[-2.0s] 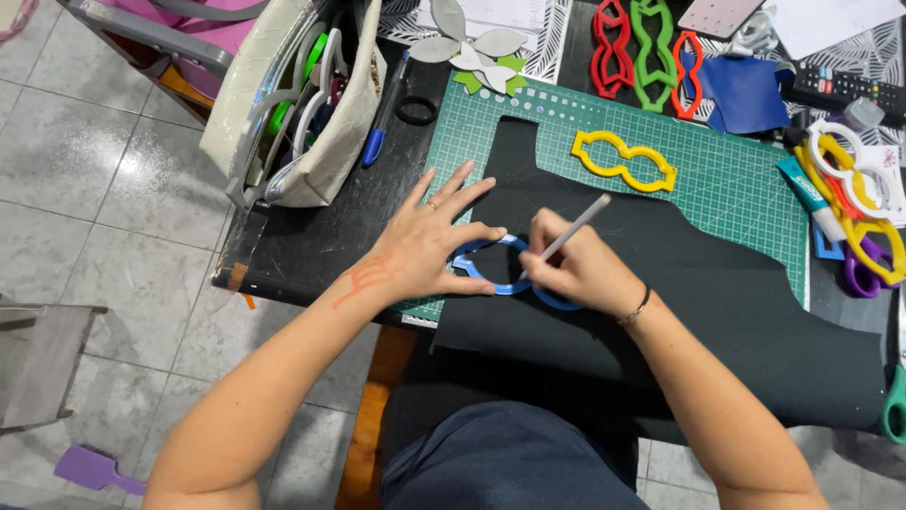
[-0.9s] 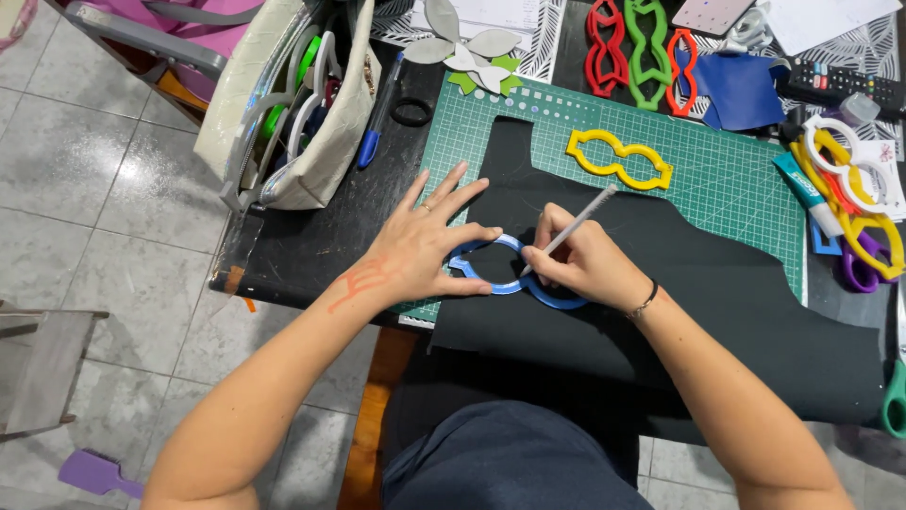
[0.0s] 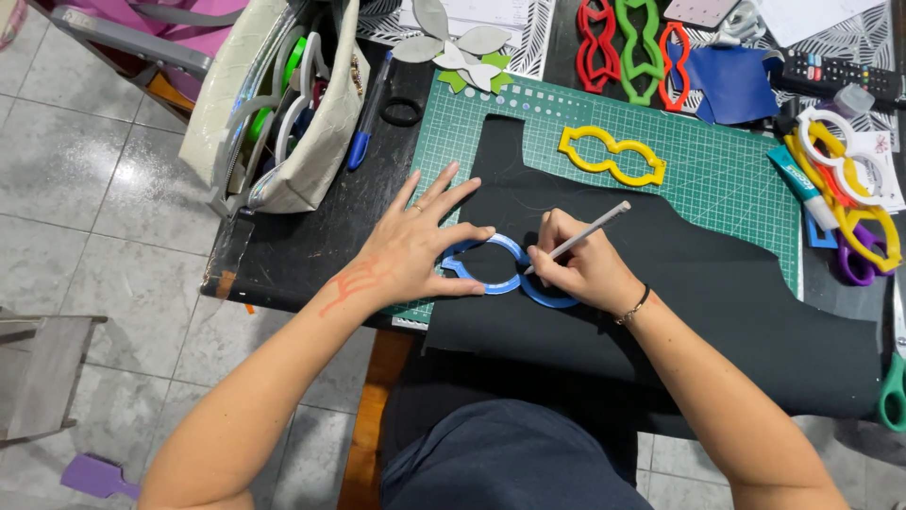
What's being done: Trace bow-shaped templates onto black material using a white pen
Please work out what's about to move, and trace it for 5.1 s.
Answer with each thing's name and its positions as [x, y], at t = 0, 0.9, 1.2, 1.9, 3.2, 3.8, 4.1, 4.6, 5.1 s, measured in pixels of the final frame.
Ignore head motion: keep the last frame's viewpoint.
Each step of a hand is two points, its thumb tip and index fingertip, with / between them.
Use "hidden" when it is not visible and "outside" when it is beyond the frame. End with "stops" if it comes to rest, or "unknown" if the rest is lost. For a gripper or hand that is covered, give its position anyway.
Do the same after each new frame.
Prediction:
white pen: [578, 238] [529, 229] [525, 234] [523, 241] [585, 265] [615, 281] [597, 282] [597, 278] [666, 269]
left hand: [483, 293]/[486, 237] [482, 296]/[481, 240] [481, 295]/[482, 241] [481, 295]/[482, 242] [483, 293]/[488, 237] [483, 292]/[488, 238] [486, 291]/[493, 233] [548, 310]/[553, 246] [547, 304]/[549, 250]
right hand: [528, 249]/[548, 257] [478, 243]/[500, 239] [476, 245]/[498, 246] [477, 243]/[499, 246] [536, 254]/[555, 270] [586, 253]/[573, 236] [552, 293]/[561, 246] [548, 304]/[564, 251] [636, 242]/[611, 236]

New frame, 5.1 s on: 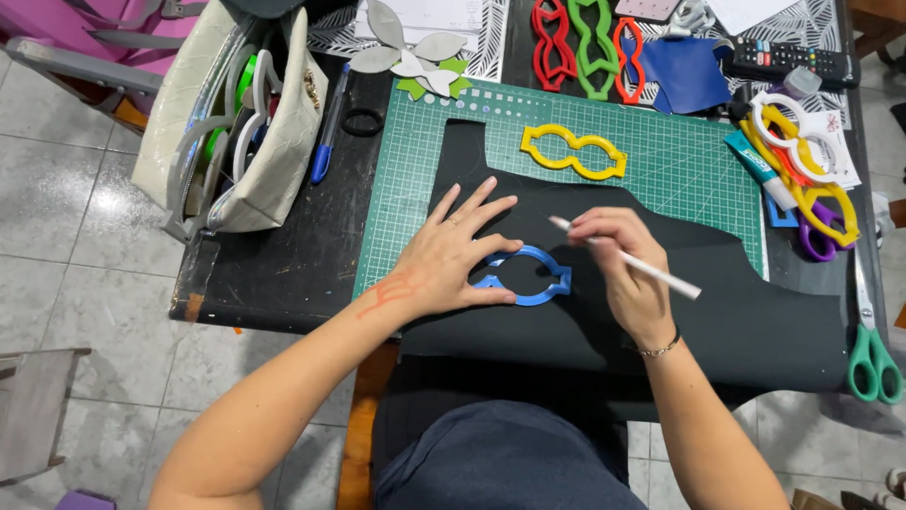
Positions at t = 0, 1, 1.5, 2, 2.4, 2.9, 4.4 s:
white pen: [626, 258] [596, 262] [565, 255] [601, 279] [611, 281] [617, 279] [607, 266]
right hand: [594, 234]/[573, 230] [552, 249]/[571, 262] [515, 253]/[536, 261] [552, 257]/[571, 271] [568, 263]/[586, 277] [579, 261]/[594, 274] [558, 267]/[576, 274]

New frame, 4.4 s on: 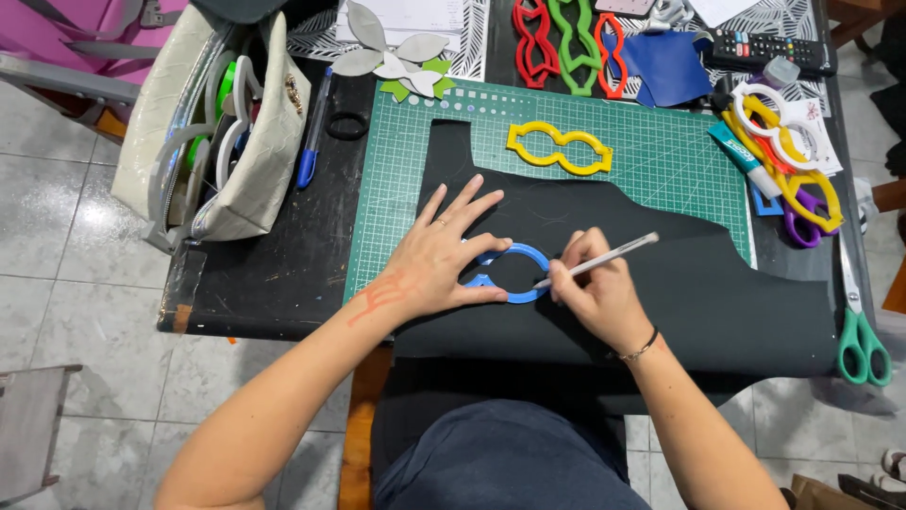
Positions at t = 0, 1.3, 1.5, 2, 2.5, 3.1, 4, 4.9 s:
white pen: [597, 261] [569, 228] [573, 225] [551, 247] [541, 243] [574, 242] [680, 273] [741, 289]
blue bow template: [483, 271] [483, 271] [483, 271] [483, 271] [483, 271] [483, 271] [622, 211] [687, 233]
left hand: [508, 301]/[502, 246] [507, 301]/[503, 246] [507, 301]/[503, 246] [507, 301]/[503, 248] [507, 302]/[499, 250] [506, 303]/[507, 242] [489, 364]/[491, 347] [490, 359]/[491, 348]
right hand: [549, 263]/[567, 270] [536, 257]/[554, 250] [540, 251]/[558, 246] [509, 268]/[528, 267] [495, 251]/[510, 256] [514, 247]/[535, 249] [626, 255]/[680, 202] [691, 274]/[745, 231]

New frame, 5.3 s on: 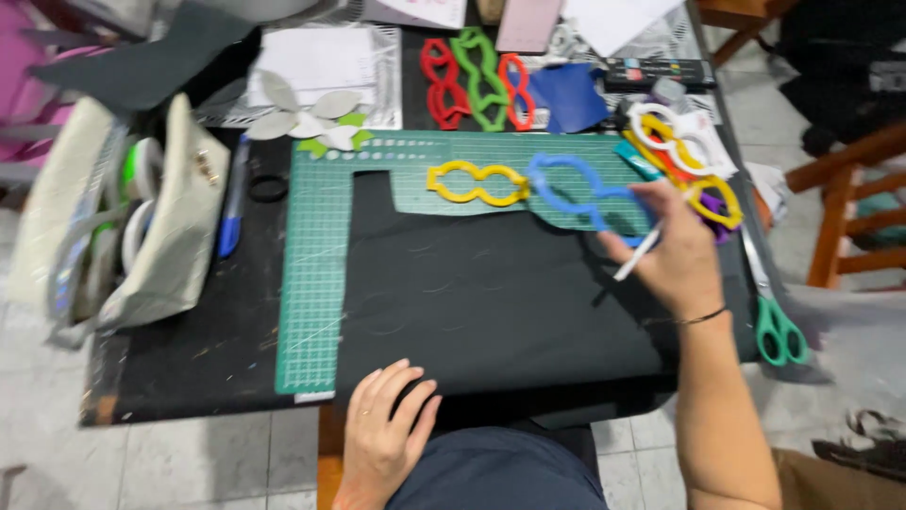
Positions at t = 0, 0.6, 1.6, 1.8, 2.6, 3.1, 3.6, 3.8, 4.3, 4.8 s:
white pen: [644, 248] [717, 183] [653, 224] [639, 265] [624, 259] stops
blue bow template: [595, 201] [675, 143] stops
small yellow bow template: [478, 183] [478, 183] [562, 198] [553, 239] [541, 233] stops
left hand: [434, 395]/[431, 385] [436, 388]/[433, 381] [460, 334]/[455, 316] [494, 282]/[492, 242] [510, 249]/[503, 207] [506, 252]/[504, 214] [515, 246]/[517, 204] stops
right hand: [605, 237]/[638, 191] [676, 175]/[721, 141] [606, 229]/[616, 198] [596, 265]/[604, 240] [582, 256]/[587, 233] stops

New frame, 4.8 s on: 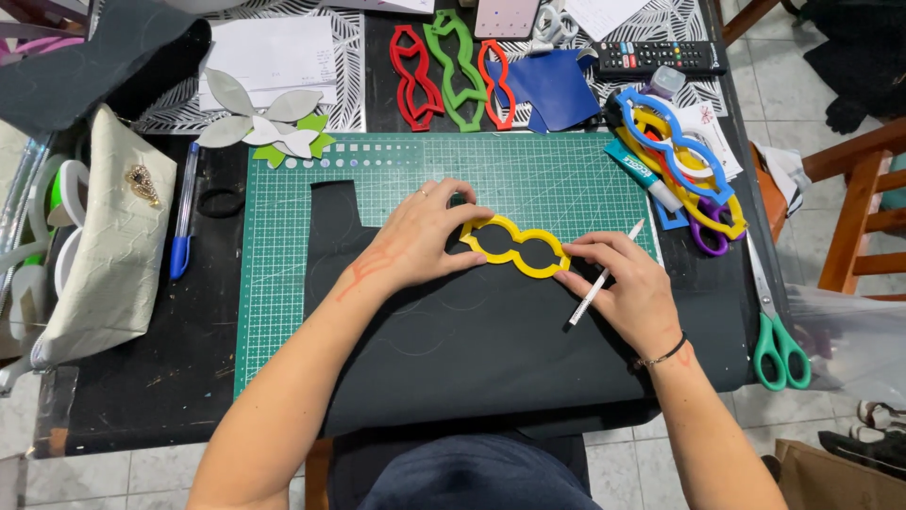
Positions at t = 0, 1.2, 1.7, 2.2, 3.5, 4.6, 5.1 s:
white pen: [604, 275] [601, 277] [620, 229] [536, 221] [530, 223] [544, 217] [556, 210]
right hand: [559, 272]/[566, 248] [556, 279]/[565, 256] [558, 212]/[551, 207] [488, 221]/[511, 221] [482, 226]/[502, 227] [498, 229]/[518, 232] [521, 216]/[535, 225]

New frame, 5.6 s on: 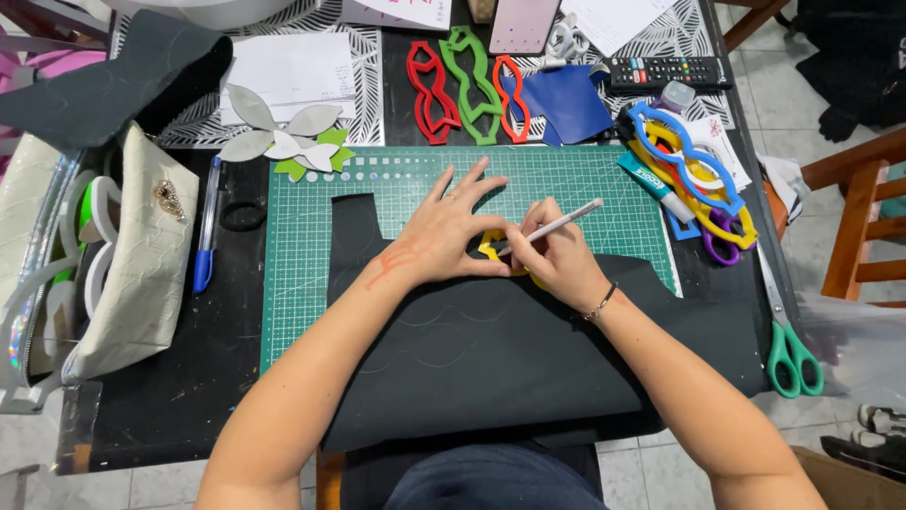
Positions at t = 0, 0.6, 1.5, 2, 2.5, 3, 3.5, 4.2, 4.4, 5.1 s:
white pen: [551, 227] [554, 227] [584, 226] [582, 233] [591, 231] [562, 235] [567, 238] [580, 257] [579, 252] [590, 254]
right hand: [506, 234]/[524, 237] [512, 234]/[529, 239] [547, 232]/[560, 241] [541, 234]/[557, 244] [540, 227]/[560, 221] [515, 239]/[538, 234] [526, 236]/[540, 237] [540, 247]/[560, 256] [538, 241]/[554, 251] [548, 246]/[568, 257]

